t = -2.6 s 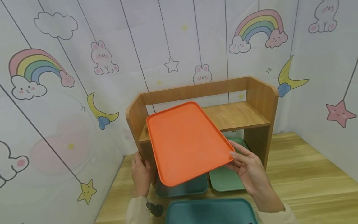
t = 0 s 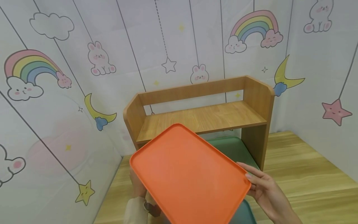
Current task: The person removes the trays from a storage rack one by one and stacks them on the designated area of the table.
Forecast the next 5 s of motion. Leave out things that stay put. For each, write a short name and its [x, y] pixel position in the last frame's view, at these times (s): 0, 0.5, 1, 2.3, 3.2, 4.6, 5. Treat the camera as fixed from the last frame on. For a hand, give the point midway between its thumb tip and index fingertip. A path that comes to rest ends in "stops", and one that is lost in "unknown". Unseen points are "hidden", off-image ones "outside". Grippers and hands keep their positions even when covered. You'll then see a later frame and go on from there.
orange plastic tray: [189, 177] [189, 185] [195, 190] [209, 202] [216, 209] [215, 216] [214, 217]
right hand: [239, 167] [242, 171] [246, 172] [250, 177] [251, 184] [242, 193] [239, 193]

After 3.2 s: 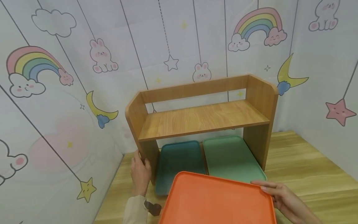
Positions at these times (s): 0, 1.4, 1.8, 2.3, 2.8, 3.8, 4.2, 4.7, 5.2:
orange plastic tray: [217, 208] [216, 215] [215, 216] [214, 217] stops
right hand: [253, 183] [244, 193] [241, 193] [239, 193] stops

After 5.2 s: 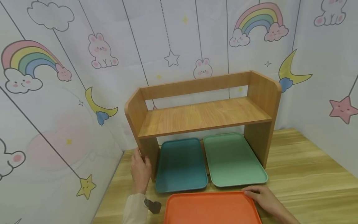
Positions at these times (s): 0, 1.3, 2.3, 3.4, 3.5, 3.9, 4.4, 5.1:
right hand: [238, 190] [239, 190] [252, 187] [257, 181] [256, 181] [255, 180] [254, 177] [256, 176]

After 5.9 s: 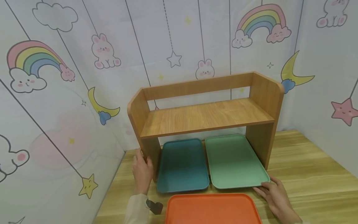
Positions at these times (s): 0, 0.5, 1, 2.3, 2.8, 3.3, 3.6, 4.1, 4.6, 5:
light green plastic tray: [235, 161] [235, 161] [235, 160] [234, 158] [229, 160] [226, 164] [222, 168] [220, 171] [218, 173] [217, 174]

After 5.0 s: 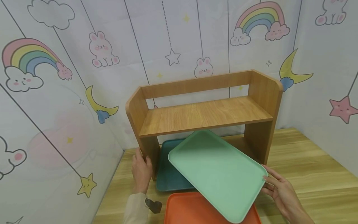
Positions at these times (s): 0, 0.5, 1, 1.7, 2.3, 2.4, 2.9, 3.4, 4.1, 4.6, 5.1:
light green plastic tray: [216, 172] [216, 176] [215, 182] [215, 188] [214, 196] [214, 198] [214, 204] [215, 207] [215, 209] stops
right hand: [258, 170] [258, 170] [257, 170] [256, 172] [253, 174] [252, 175] [249, 179] [247, 182] [245, 183] [244, 185] [244, 187]

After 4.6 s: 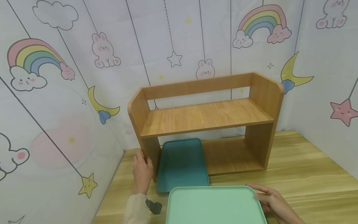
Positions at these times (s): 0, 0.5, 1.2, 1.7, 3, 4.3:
right hand: [245, 187] [245, 189] [243, 188] [243, 190] [237, 174] [211, 172]

